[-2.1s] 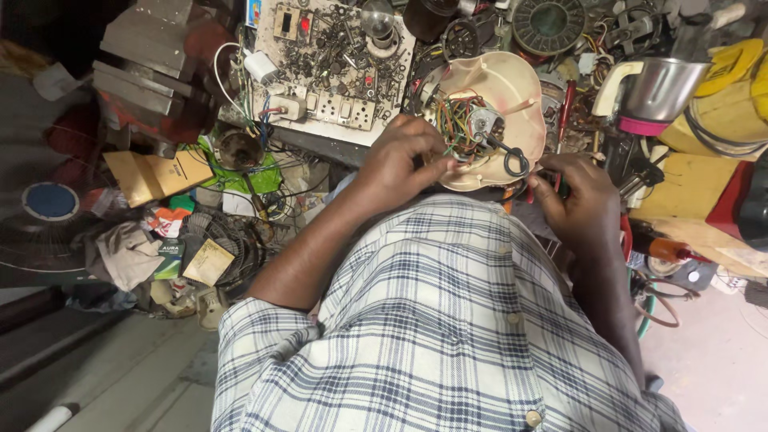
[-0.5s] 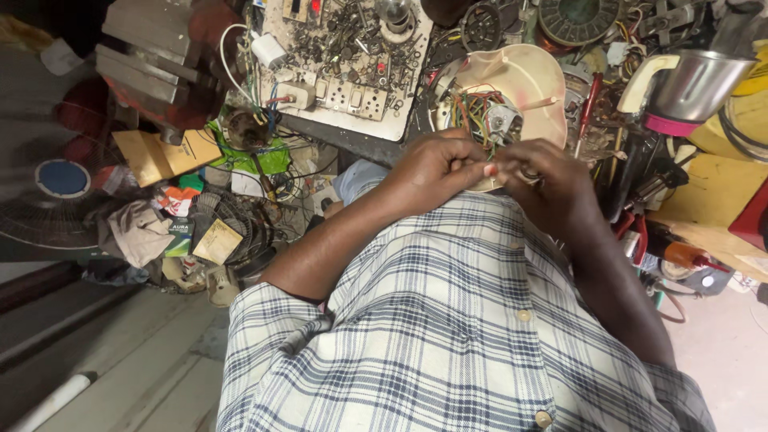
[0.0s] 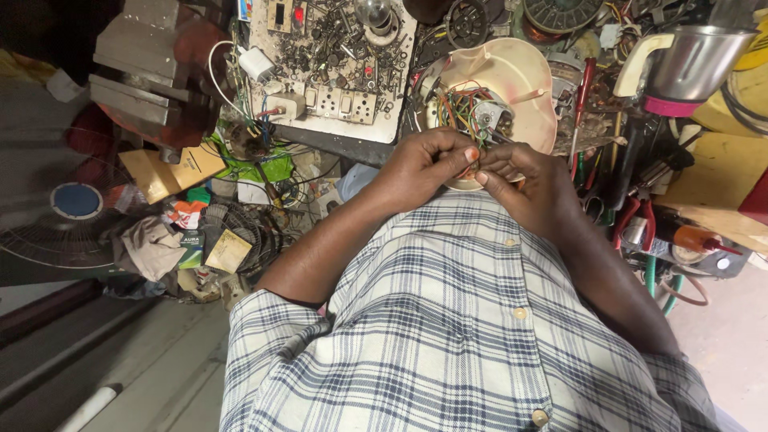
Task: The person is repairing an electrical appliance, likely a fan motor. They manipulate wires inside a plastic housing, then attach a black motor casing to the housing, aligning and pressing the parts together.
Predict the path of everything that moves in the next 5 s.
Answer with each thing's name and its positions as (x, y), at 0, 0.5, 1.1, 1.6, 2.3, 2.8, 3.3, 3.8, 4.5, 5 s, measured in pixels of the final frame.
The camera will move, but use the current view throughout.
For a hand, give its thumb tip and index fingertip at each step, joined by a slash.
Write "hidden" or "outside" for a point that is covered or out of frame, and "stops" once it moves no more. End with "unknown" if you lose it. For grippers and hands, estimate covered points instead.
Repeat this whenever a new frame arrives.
cream plastic appliance housing with motor: (492, 113) (484, 111) (491, 116) (482, 114) (476, 102) (477, 99) (476, 103) (474, 101) (477, 99) (478, 96)
orange sleeved wire: hidden hidden (503, 149) (495, 156) (486, 143) (470, 136) (480, 147) hidden hidden (495, 75)
left hand: (470, 155)/(475, 157) (464, 148)/(470, 148) (450, 114)/(469, 103) (434, 127)/(442, 113) (451, 115)/(463, 108) (454, 109)/(463, 95) (461, 104)/(460, 91) (467, 99)/(468, 91) (465, 113)/(488, 71) (457, 78)/(479, 40)
right hand: (482, 178)/(482, 158) (478, 180)/(476, 170) (534, 176)/(531, 171) (527, 183)/(525, 174) (522, 171)/(520, 163) (518, 185)/(516, 168) (480, 129)/(488, 112) (476, 139)/(488, 117) (494, 101)/(493, 101) (511, 84)/(513, 74)

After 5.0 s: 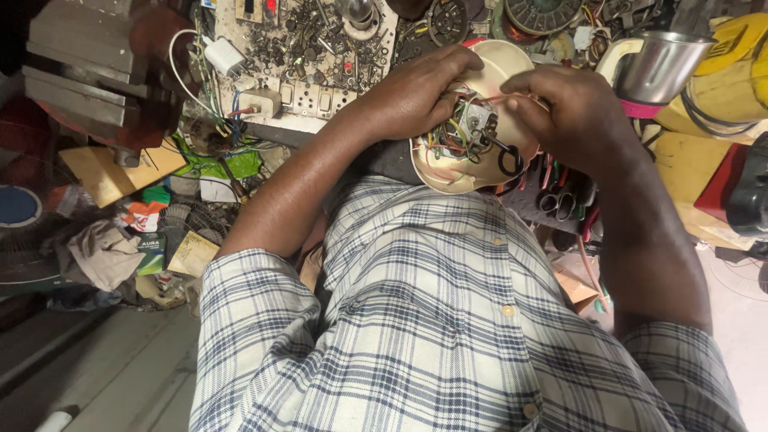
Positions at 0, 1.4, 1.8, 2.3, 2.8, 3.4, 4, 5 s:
orange sleeved wire: (494, 97) hidden hidden (490, 96) (485, 81) (513, 68) (518, 91) (515, 91)
left hand: (454, 99)/(475, 64) (460, 115)/(471, 103) (474, 112)/(468, 104) (467, 83)/(462, 74) (465, 76)/(459, 66) (416, 95)/(414, 87) (426, 181)/(419, 168) (423, 166)/(418, 161)
right hand: (511, 106)/(511, 96) (483, 125)/(486, 122) (492, 106)/(490, 91) (507, 133)/(506, 133) (479, 125)/(483, 119) (563, 94)/(564, 83) (542, 148)/(588, 105) (464, 191)/(460, 181)

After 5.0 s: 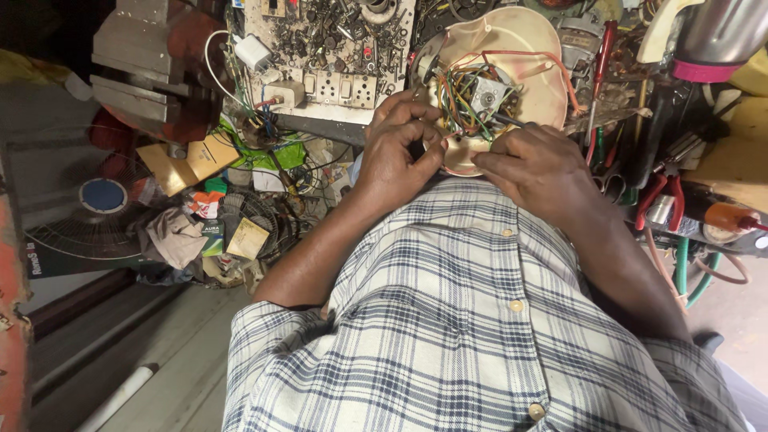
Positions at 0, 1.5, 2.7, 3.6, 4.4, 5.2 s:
cream plastic appliance housing with motor: (496, 92) (495, 94) (494, 93) (501, 89) (506, 88) (516, 92)
left hand: (439, 147)/(433, 142) (431, 154)/(416, 160) (430, 173)/(421, 161) (426, 70)/(419, 41) (443, 63)/(445, 40) (445, 79)/(442, 55)
right hand: (484, 173)/(479, 162) (549, 142)/(553, 127) (518, 150)/(513, 140) (524, 136)/(525, 129) (532, 75)/(533, 74) (480, 62)/(483, 62)

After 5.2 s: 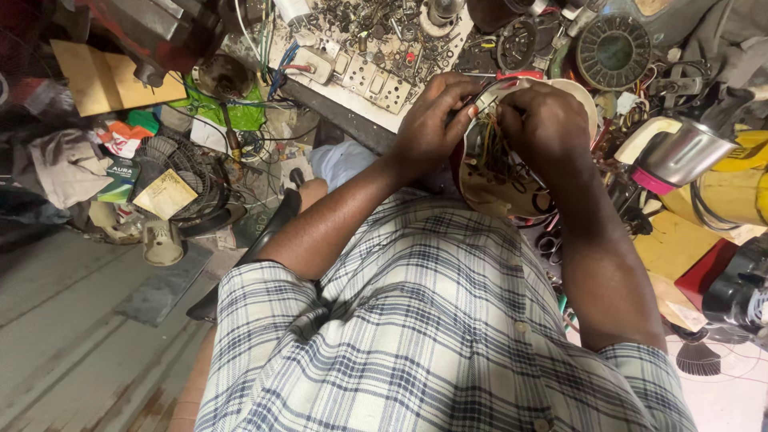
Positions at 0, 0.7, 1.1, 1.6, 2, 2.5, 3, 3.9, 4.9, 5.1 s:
cream plastic appliance housing with motor: (528, 146) (530, 145) (531, 144) (533, 143) (531, 142) (530, 142) (532, 143) (528, 143) (512, 141) (507, 140)
orange sleeved wire: hidden hidden hidden hidden hidden hidden hidden (553, 135) (569, 156) (569, 156)
left hand: (474, 110)/(479, 86) (480, 110)/(483, 85) (485, 106)/(488, 80) (485, 106)/(488, 80) (482, 108)/(486, 82) (481, 110)/(487, 87) (482, 109)/(487, 86) (466, 113)/(472, 89) (472, 112)/(467, 71) (470, 114)/(457, 73)
right hand: (506, 107)/(507, 108) (506, 105)/(508, 107) (513, 112)/(515, 105) (510, 114)/(512, 108) (510, 119)/(510, 115) (504, 117)/(505, 113) (508, 119)/(510, 110) (575, 169)/(579, 166) (562, 160)/(558, 146) (557, 163)/(552, 150)

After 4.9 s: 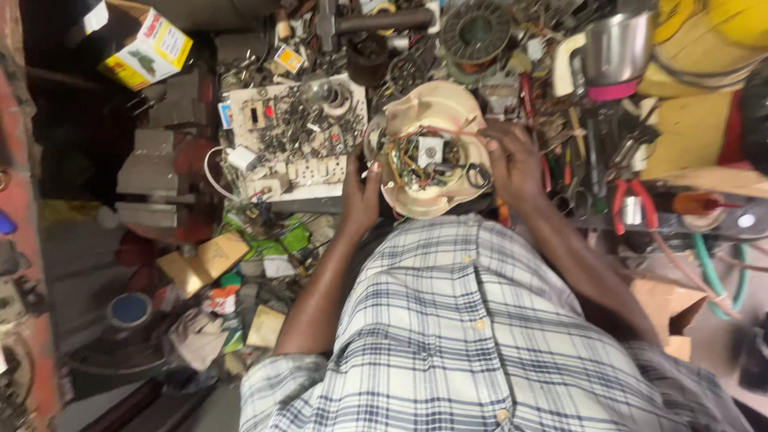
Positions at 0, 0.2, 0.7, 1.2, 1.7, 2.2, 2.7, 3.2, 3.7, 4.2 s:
cream plastic appliance housing with motor: (433, 149) (432, 150) (430, 152) (432, 152) (437, 157) (444, 156) stops
left hand: (380, 152)/(365, 125) (380, 153)/(362, 129) (378, 156)/(361, 135) (438, 260)/(449, 245) (594, 422)/(606, 431) (642, 407)/(657, 411) (646, 388)/(654, 381) (672, 372)/(676, 359) (688, 395)/(694, 379) (681, 396)/(683, 372)
right hand: (488, 135)/(479, 127) (488, 139)/(480, 131) (490, 144)/(482, 136) (496, 145)/(487, 137) (503, 148)/(493, 139) (508, 147)/(497, 138) stops

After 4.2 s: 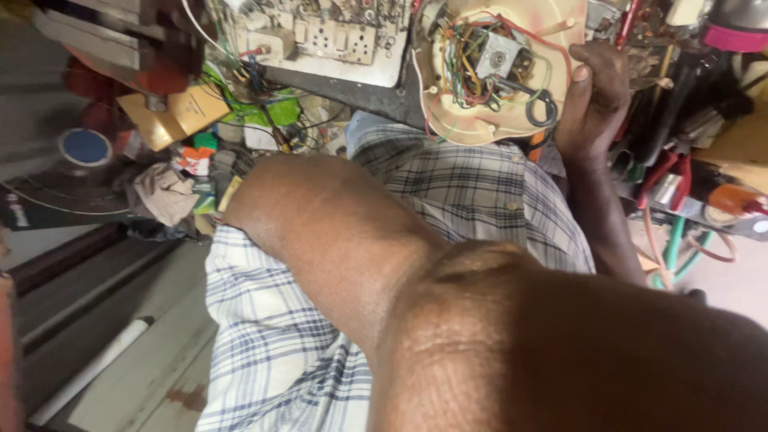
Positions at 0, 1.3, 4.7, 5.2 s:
cream plastic appliance housing with motor: (499, 60) (500, 52) (515, 38) (515, 38)
left hand: outside (440, 147)/(439, 131) (466, 132)/(464, 109) (464, 122)/(466, 110)

